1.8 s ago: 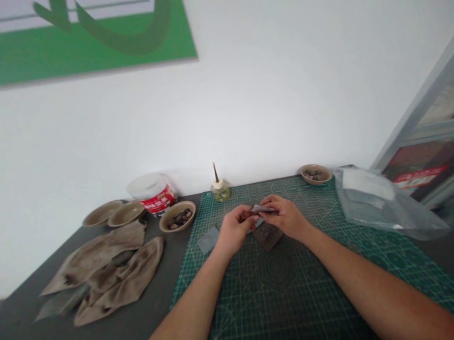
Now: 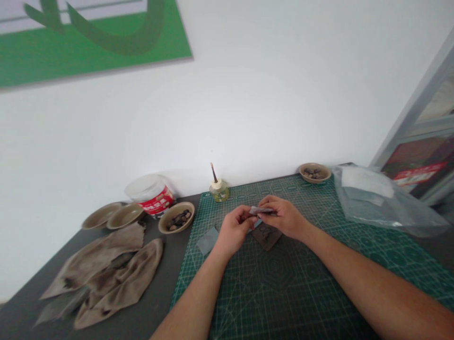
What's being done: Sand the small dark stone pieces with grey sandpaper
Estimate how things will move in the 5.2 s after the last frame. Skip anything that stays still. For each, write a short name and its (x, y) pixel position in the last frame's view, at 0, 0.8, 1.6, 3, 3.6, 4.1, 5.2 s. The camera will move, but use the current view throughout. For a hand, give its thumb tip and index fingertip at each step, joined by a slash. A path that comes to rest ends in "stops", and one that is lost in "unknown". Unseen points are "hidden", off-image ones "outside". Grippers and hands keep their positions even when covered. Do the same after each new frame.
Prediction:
folded grey sandpaper: (261, 210) (265, 209) (265, 213) (267, 201) (260, 208) (265, 208) (260, 210)
left hand: (257, 220)/(257, 218) (257, 219)/(256, 215) (257, 222)/(257, 217) (255, 213)/(249, 213) (254, 216)/(252, 215) (250, 210)/(246, 209) (254, 216)/(253, 217)
right hand: (260, 217)/(257, 217) (261, 216)/(261, 217) (261, 220)/(258, 221) (265, 207)/(260, 202) (259, 216)/(248, 208) (264, 211)/(255, 203) (261, 217)/(256, 210)

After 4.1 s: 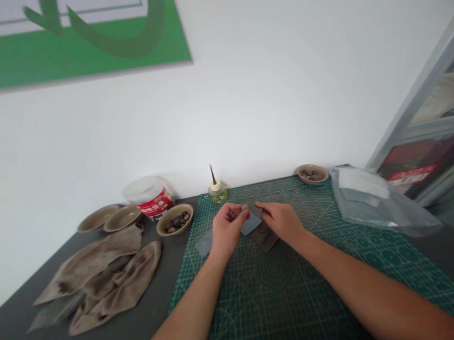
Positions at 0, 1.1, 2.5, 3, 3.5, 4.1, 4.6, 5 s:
folded grey sandpaper: (263, 210) (258, 212) (261, 207) (259, 212) (265, 204) (280, 261) (276, 286) (286, 306)
small dark stone piece: (245, 209) (248, 213) (251, 209) (248, 211) (245, 209) (255, 286) (256, 299) (273, 294)
left hand: (248, 212)/(244, 211) (252, 217)/(251, 219) (252, 215)/(248, 219) (251, 215)/(246, 222) (247, 215)/(243, 217) (255, 293)/(259, 291) (261, 310)/(261, 295) (276, 302)/(278, 290)
right hand: (262, 213)/(253, 205) (259, 219)/(254, 212) (259, 212)/(251, 201) (259, 215)/(248, 204) (265, 206)/(258, 201) (285, 265)/(278, 259) (280, 300)/(276, 269) (284, 310)/(276, 291)

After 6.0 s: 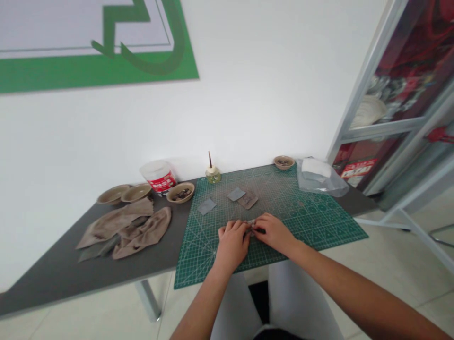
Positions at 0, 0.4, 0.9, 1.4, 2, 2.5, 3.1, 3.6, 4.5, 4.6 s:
right hand: (256, 233)/(256, 233) (256, 234)/(258, 235) (255, 235)/(257, 236) (257, 233)/(258, 235) (255, 222)/(251, 220) (259, 220)/(254, 214) (260, 220)/(255, 214) (261, 220)/(254, 213) (255, 231)/(253, 230) (255, 233)/(253, 233)

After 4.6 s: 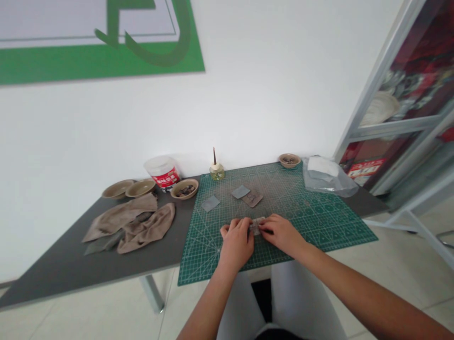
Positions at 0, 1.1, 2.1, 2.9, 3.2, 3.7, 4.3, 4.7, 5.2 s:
folded grey sandpaper: (258, 227) (255, 227) (257, 227) (258, 229) (260, 227) (270, 205) (247, 174) (248, 178) (249, 182)
small dark stone piece: hidden hidden hidden (243, 226) (240, 224) (241, 211) (240, 177) (241, 182) (240, 184)
left hand: (250, 231)/(254, 227) (248, 235)/(254, 227) (249, 234)/(255, 227) (245, 228)/(246, 225) (243, 225)/(240, 220) (245, 214)/(243, 213) (242, 181)/(240, 178) (243, 185)/(241, 183) (243, 187)/(241, 184)
right hand: (259, 232)/(257, 231) (258, 229)/(257, 230) (258, 232)/(255, 231) (257, 235)/(255, 218) (259, 233)/(260, 222) (270, 209)/(273, 209) (247, 177)/(246, 177) (245, 182)/(244, 180) (245, 186)/(243, 185)

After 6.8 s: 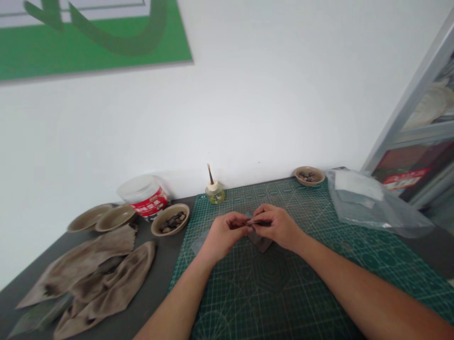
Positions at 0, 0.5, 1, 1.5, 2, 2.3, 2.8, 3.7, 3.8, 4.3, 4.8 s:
folded grey sandpaper: (259, 222) (259, 223) (260, 225) (264, 214) (254, 218) (252, 217) (261, 214) (263, 210) (261, 215) (253, 215) (252, 216)
small dark stone piece: (248, 224) (249, 225) (249, 226) (247, 216) (246, 218) (244, 217) (245, 214) (245, 213) (245, 215) (244, 214) (241, 215)
left hand: (251, 231)/(252, 224) (253, 233)/(253, 226) (253, 234)/(253, 227) (249, 225)/(248, 216) (248, 223)/(246, 223) (247, 222)/(246, 222) (248, 220)/(243, 220) (248, 218)/(245, 210) (248, 219)/(246, 218) stops
right hand: (254, 231)/(248, 227) (254, 232)/(249, 228) (254, 233)/(249, 230) (259, 218)/(253, 214) (253, 225)/(244, 213) (252, 226)/(241, 214) (259, 217)/(251, 206) (262, 213)/(257, 206) (260, 217)/(250, 208) (254, 225)/(242, 212) (253, 227)/(240, 213)

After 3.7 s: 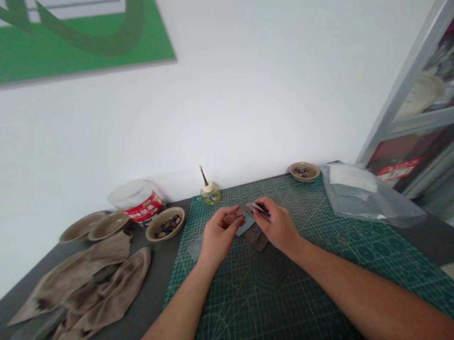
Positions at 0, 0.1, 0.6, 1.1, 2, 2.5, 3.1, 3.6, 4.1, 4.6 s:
folded grey sandpaper: (258, 209) (255, 214) (247, 215) (247, 216) (246, 218) (252, 213) (249, 213) (256, 212) (258, 209) (252, 216)
left hand: (243, 219)/(240, 210) (243, 219)/(241, 218) (241, 221)/(240, 217) (240, 221)/(239, 220) (240, 221)/(235, 223) (241, 218)/(237, 216) (241, 220)/(237, 219) (242, 219)/(242, 216) (243, 218)/(240, 212) (244, 221)/(240, 216)
right hand: (256, 212)/(251, 206) (254, 217)/(244, 208) (249, 225)/(236, 213) (248, 227)/(234, 214) (249, 224)/(236, 210) (253, 218)/(240, 205) (251, 219)/(239, 207) (252, 216)/(251, 212) (253, 214)/(251, 213) (250, 220)/(241, 214)

